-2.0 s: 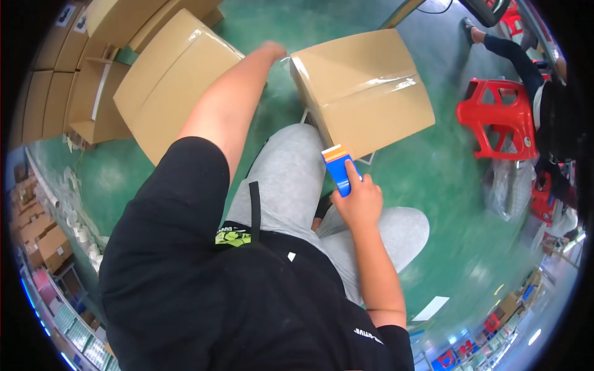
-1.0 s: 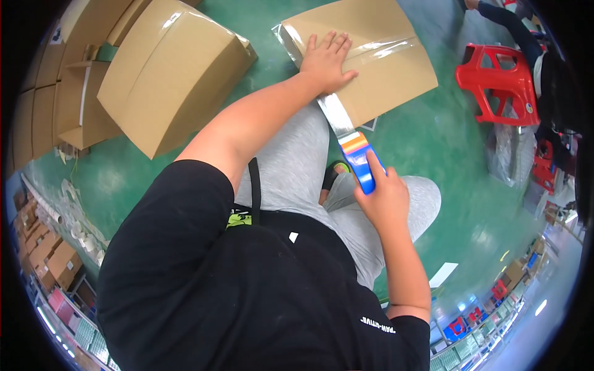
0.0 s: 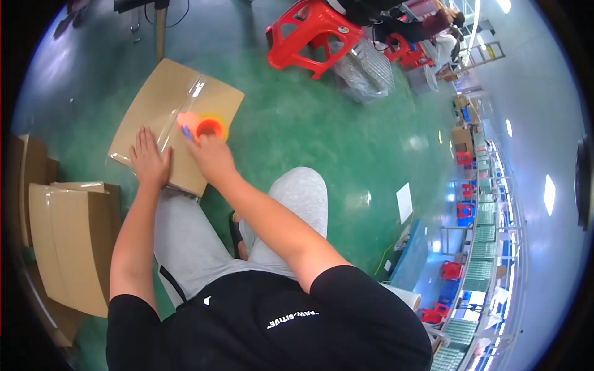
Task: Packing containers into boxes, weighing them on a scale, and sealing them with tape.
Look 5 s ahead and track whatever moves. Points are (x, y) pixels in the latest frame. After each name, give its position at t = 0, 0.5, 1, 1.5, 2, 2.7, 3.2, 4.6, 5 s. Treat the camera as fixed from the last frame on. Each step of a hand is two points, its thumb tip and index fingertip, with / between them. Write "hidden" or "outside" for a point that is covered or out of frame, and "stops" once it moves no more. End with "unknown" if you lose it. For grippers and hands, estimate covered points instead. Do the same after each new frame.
orange and blue tape dispenser: (204, 127) (204, 133) (204, 133) (204, 133) (204, 133) (204, 133) (196, 131) (259, 132) (230, 159)
left hand: (167, 147)/(147, 126) (165, 147)/(148, 127) (126, 141)/(118, 139) (109, 157)/(116, 161) (113, 156)/(115, 156) (124, 145)/(108, 154) (128, 140)/(115, 154) (143, 115)/(127, 105) (212, 137)/(211, 140)
right hand: (200, 155)/(192, 139) (202, 191)/(196, 202) (202, 191)/(200, 194) (198, 195)/(196, 201) (201, 199)/(208, 203) (188, 204)/(185, 192) (200, 142)/(202, 123) (243, 145)/(246, 143) (231, 180)/(230, 163)

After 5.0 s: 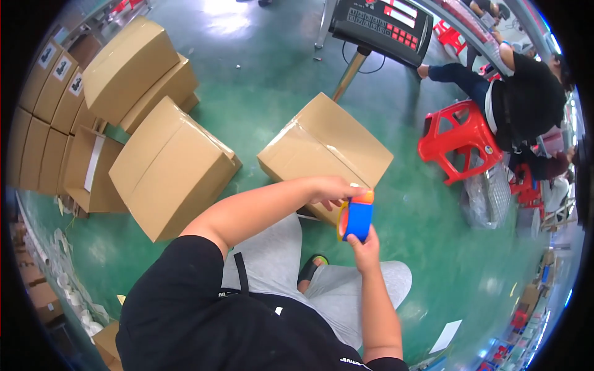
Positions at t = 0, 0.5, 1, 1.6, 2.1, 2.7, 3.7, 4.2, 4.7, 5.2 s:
orange and blue tape dispenser: (356, 216) (346, 213) (342, 254) (333, 246) (328, 236) (337, 240) (361, 260) (376, 249) (403, 212) (380, 183)
left hand: (357, 191)/(352, 191) (352, 196)/(348, 194) (402, 145)/(394, 151) (393, 154)/(387, 152) (376, 146)/(372, 146) (391, 175)/(396, 158) (349, 221)/(363, 213) (383, 164)/(382, 159) (359, 219)/(363, 211) (301, 129)/(286, 142)
right hand: (349, 233)/(356, 220) (336, 231)/(366, 216) (338, 261)/(370, 252) (330, 248)/(361, 242) (327, 241)/(357, 231) (333, 248)/(358, 238) (371, 259)/(382, 250) (389, 249)/(401, 240) (405, 215)/(417, 205) (387, 194)/(384, 184)

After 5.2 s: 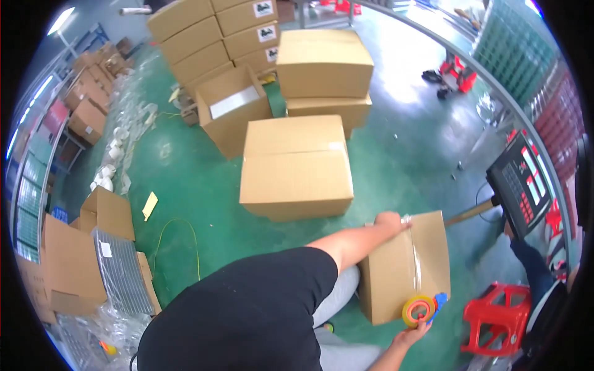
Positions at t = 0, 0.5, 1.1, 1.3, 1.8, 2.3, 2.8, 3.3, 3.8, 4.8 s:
orange and blue tape dispenser: (423, 310) (434, 290) (427, 332) (409, 351) (413, 226) (344, 118) (324, 130) (303, 207) outside (100, 255)
taped cardboard box: (406, 267) (394, 259) (379, 291) (353, 303) (310, 204) (295, 134) stops
left hand: (412, 225)/(393, 226) (377, 211)/(375, 214) (338, 254)/(334, 254) (295, 262)/(292, 257) (223, 200)/(242, 217) (237, 172)/(247, 189) (209, 211)/(209, 218) (281, 186)/(278, 206) outside/(420, 365) outside
right hand: (424, 320)/(428, 312) (439, 294)/(436, 283) (425, 342)/(424, 329) (409, 365)/(409, 347) (430, 242)/(417, 230) (350, 124)/(359, 116) (333, 143)/(359, 146) (322, 225)/(324, 221) outside (97, 244)/(101, 243)

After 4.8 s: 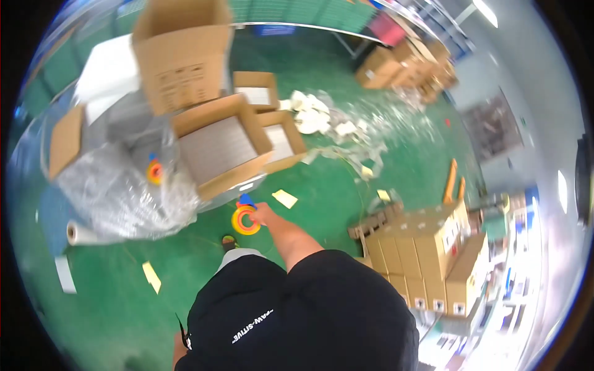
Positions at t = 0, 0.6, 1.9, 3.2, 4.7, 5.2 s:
orange and blue tape dispenser: (246, 216) (291, 190) (259, 137) (221, 128) outside (201, 369)
open cardboard box with white liner: (221, 147) (231, 142) (225, 145) (177, 168) outside (331, 363)
left hand: (185, 320)/(188, 326) (198, 172)/(193, 178) (204, 178)/(202, 178) (181, 261)/(179, 256) (341, 342)/(339, 338) (328, 365)/(345, 363)
right hand: (255, 218)/(255, 213) (289, 192)/(291, 186) (260, 135)/(260, 129) (224, 130)/(212, 118) outside (202, 369)/(201, 368)

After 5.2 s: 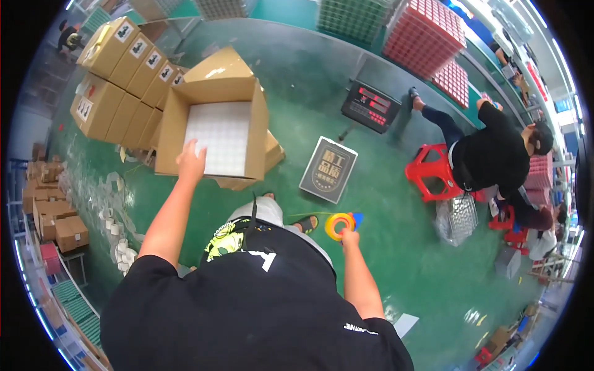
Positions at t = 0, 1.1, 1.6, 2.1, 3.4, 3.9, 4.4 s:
orange and blue tape dispenser: (343, 225) (381, 221) (385, 201) (406, 193) (399, 172) stops
left hand: (202, 150)/(190, 134) (255, 132)/(252, 121) (255, 138)/(250, 133) (249, 147)/(243, 143) (247, 145)/(240, 142) stops
right hand: (341, 226)/(342, 224) (377, 229)/(381, 231) (382, 209)/(386, 211) (411, 195)/(414, 196) (405, 179)/(409, 177) stops

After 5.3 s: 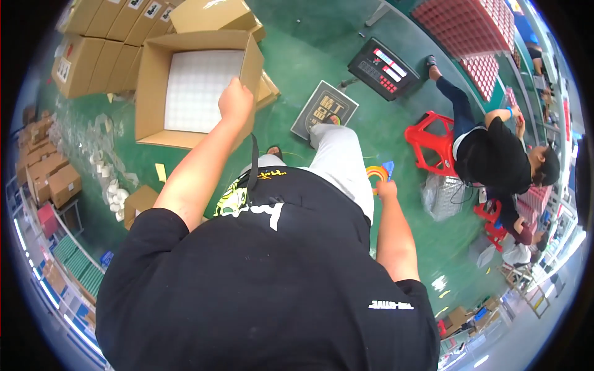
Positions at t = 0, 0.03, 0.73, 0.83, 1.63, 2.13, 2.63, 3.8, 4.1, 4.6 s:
orange and blue tape dispenser: (380, 174) (377, 177) (361, 211) (358, 202) (360, 168) (339, 155) (304, 126) (241, 121) (244, 120) (284, 132)
open cardboard box with white liner: (199, 90) (200, 89) (197, 88) (193, 88) (186, 86) (193, 87) (206, 82) (215, 72) (217, 70) (215, 75)
left hand: (246, 86)/(240, 83) (248, 85)/(242, 82) (246, 120)/(242, 114) (241, 117)/(238, 113) (241, 116)/(239, 115) (228, 95)/(227, 93) (156, 83)/(152, 87) (201, 98)/(183, 77) (202, 91)/(184, 74) (211, 95)/(198, 80)
right hand: (378, 182)/(386, 181) (375, 185)/(382, 185) (358, 216)/(363, 215) (359, 206)/(364, 204) (364, 171)/(368, 165) (343, 161)/(350, 157) (306, 133)/(309, 124) (243, 128)/(240, 115) (245, 129)/(246, 121) (287, 140)/(287, 132)

